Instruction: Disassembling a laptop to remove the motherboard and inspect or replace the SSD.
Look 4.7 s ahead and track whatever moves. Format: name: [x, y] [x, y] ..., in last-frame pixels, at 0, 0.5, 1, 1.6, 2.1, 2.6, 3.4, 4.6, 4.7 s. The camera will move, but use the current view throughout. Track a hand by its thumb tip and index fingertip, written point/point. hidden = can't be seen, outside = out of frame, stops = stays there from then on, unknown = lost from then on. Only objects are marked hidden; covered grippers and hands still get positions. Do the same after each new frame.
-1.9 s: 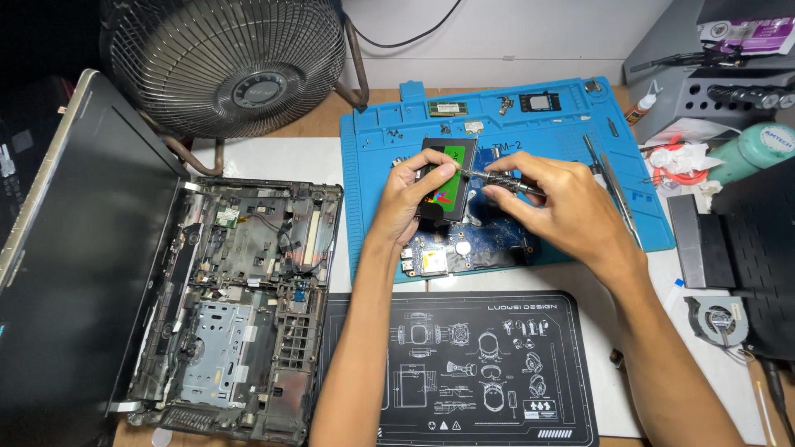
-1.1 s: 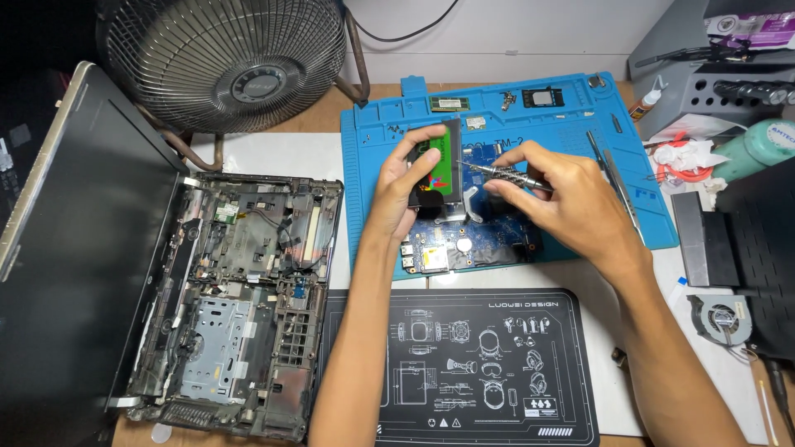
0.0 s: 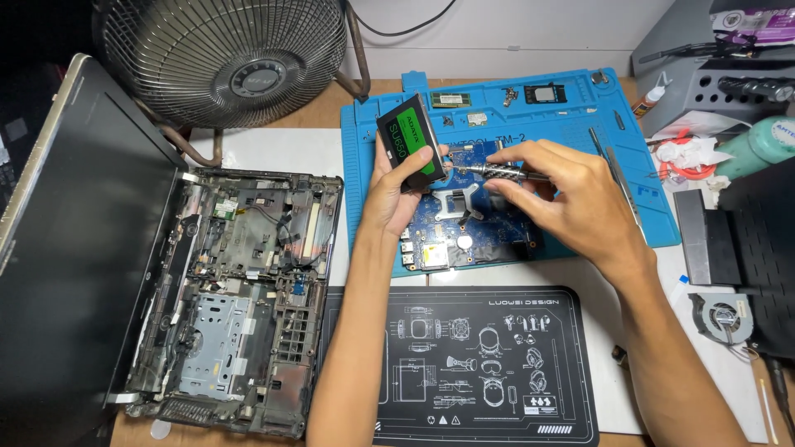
black and silver precision screwdriver: [503, 173] [501, 177] [499, 182] [504, 185] [502, 191] [503, 192] [502, 191] [511, 185] [517, 176]
left hand: [431, 151]/[404, 119] [430, 157]/[412, 123] [437, 160]/[415, 104] [444, 166]/[419, 106] [441, 167]/[415, 104] [440, 167]/[415, 106] [439, 167]/[413, 105] [434, 157]/[416, 120] [431, 157]/[412, 117]
right hand: [492, 183]/[488, 162] [489, 189]/[485, 167] [492, 194]/[489, 176] [498, 185]/[512, 204] [494, 211]/[498, 173] [492, 198]/[497, 199] [492, 197]/[497, 199] [496, 195]/[492, 182] [507, 189]/[504, 173]

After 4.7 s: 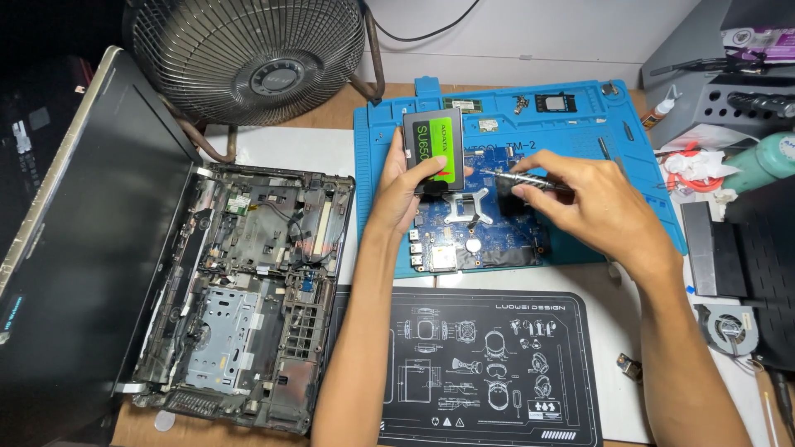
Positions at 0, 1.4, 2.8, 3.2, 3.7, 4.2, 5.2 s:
black SSD with green label: [434, 151] [310, 149] [419, 146] [462, 161] [461, 161] [456, 163] [442, 160]
black and silver precision screwdriver: [529, 180] [396, 129] [512, 150] [520, 157] [516, 157] [516, 157] [512, 166]
left hand: [445, 159]/[426, 120] [320, 145]/[271, 152] [437, 147]/[445, 129] [489, 159]/[491, 145] [485, 155]/[488, 141] [478, 157]/[480, 147] [453, 152]/[455, 148]
right hand: [519, 192]/[517, 177] [392, 143]/[387, 133] [481, 159]/[479, 155] [500, 162]/[496, 153] [497, 157]/[493, 148] [489, 163]/[487, 155] [496, 176]/[488, 158]

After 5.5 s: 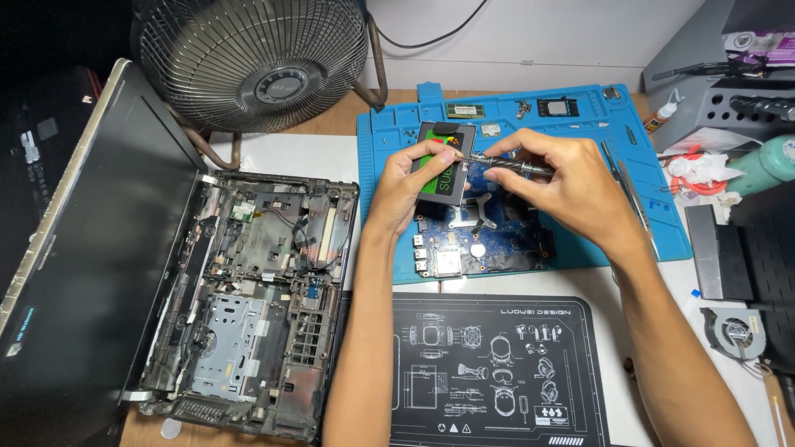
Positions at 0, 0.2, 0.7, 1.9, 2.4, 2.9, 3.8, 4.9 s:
black SSD with green label: [443, 164] [444, 164] [446, 166] [412, 146] [419, 150] stops
black and silver precision screwdriver: [514, 165] [516, 165] [516, 167] [508, 173] [502, 180] [498, 186] stops
left hand: [453, 154]/[455, 152] [451, 156]/[453, 153] [456, 160]/[457, 157] [420, 146]/[383, 96] [428, 148]/[393, 91] [433, 153]/[400, 94] stops
right hand: [496, 175]/[489, 156] [498, 173]/[488, 156] [496, 174]/[489, 162] [496, 188]/[487, 167] [484, 189]/[477, 171] [490, 199]/[495, 181] [482, 192]/[493, 199] [478, 199]/[492, 202]

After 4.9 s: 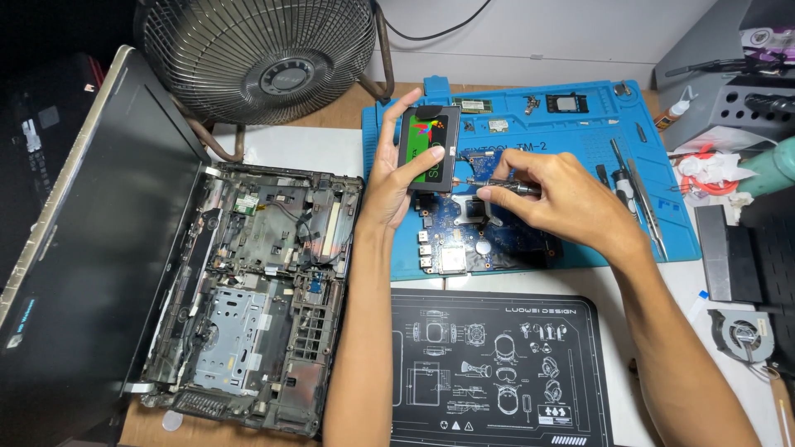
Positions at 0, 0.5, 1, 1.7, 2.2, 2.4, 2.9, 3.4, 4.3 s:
black SSD with green label: [427, 149] [423, 147] [404, 139] [407, 140] [384, 134] [357, 135] [321, 144] [326, 139] [340, 138]
black and silver precision screwdriver: [507, 186] [501, 184] [496, 177] [493, 176] [485, 164] [463, 147] [411, 129] [399, 128] [407, 124]
left hand: [439, 149]/[410, 88] [431, 147]/[400, 88] [420, 135]/[387, 85] [420, 134]/[390, 86] [392, 127]/[368, 96] [365, 128]/[348, 102] [326, 138]/[314, 122] [332, 133]/[322, 116] [348, 134]/[349, 119]
right hand: [487, 196]/[501, 199] [486, 195]/[493, 192] [486, 183]/[481, 177] [486, 184]/[478, 175] [483, 176]/[483, 169] [460, 156]/[464, 158] [402, 143]/[407, 139] [396, 145]/[404, 138] [399, 139]/[409, 138]

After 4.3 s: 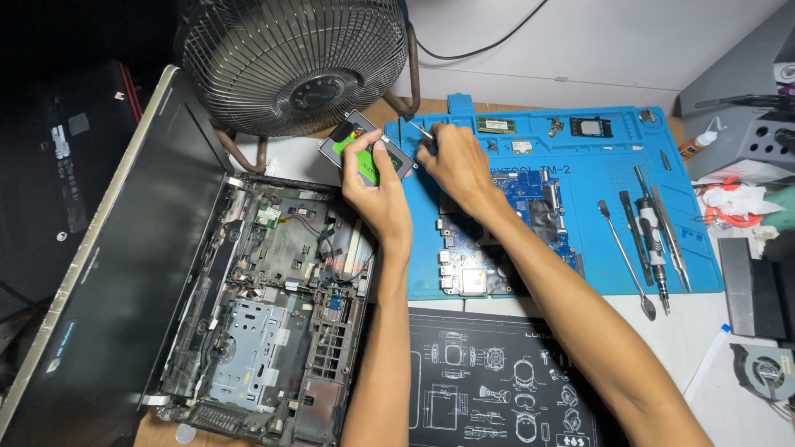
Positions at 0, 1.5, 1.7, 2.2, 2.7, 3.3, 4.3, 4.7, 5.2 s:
black SSD with green label: [366, 151] [486, 185] [487, 186] [485, 201] [481, 198] [466, 175] [470, 179] [468, 177] [464, 173]
black and silver precision screwdriver: [429, 138] [542, 178] [541, 180] [536, 186] [540, 194] [546, 194] [548, 193] [543, 189] [561, 179]
left hand: [374, 147]/[376, 134] [505, 179]/[508, 171] [501, 178]/[502, 173] [505, 203]/[503, 202] [498, 199]/[496, 197] [476, 174]/[476, 163] [481, 178]/[480, 166] [483, 176]/[482, 165] [471, 164]/[430, 103]
right hand: [421, 152]/[430, 152] [520, 184]/[518, 179] [517, 187]/[515, 179] [513, 209]/[520, 199] [514, 215]/[527, 198] [535, 204]/[531, 182] [532, 194]/[527, 191] [527, 198]/[526, 176] [550, 184]/[547, 174]

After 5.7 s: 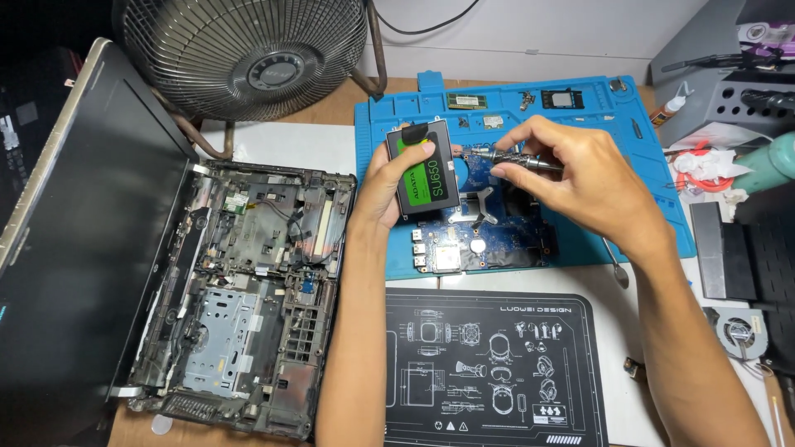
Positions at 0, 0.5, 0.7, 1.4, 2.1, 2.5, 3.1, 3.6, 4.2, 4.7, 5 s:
black SSD with green label: [422, 168] [421, 179] [422, 184] [423, 188] [423, 192] [426, 194] [427, 195] [427, 195] [425, 195] [411, 161] [419, 161]
black and silver precision screwdriver: [518, 160] [515, 158] [517, 156] [517, 155] [519, 165] [522, 167] [520, 169] [522, 169] [514, 172] [507, 83] [482, 14]
left hand: [429, 147]/[418, 136] [437, 148]/[455, 146] [440, 153]/[458, 151] [444, 159]/[449, 158] [451, 169]/[442, 162] [454, 173]/[444, 165] [454, 174]/[445, 167] [456, 174]/[445, 166] [454, 173]/[446, 164] [403, 124]/[423, 121] [414, 148]/[425, 130]
right hand: [499, 172]/[503, 152] [494, 173]/[501, 154] [497, 169]/[502, 150] [496, 167]/[503, 153] [497, 169]/[500, 170] [502, 167]/[510, 175] [498, 169]/[507, 176] [502, 159]/[513, 184] [490, 180]/[500, 175] [494, 88]/[517, 75] [497, 23]/[502, 10]

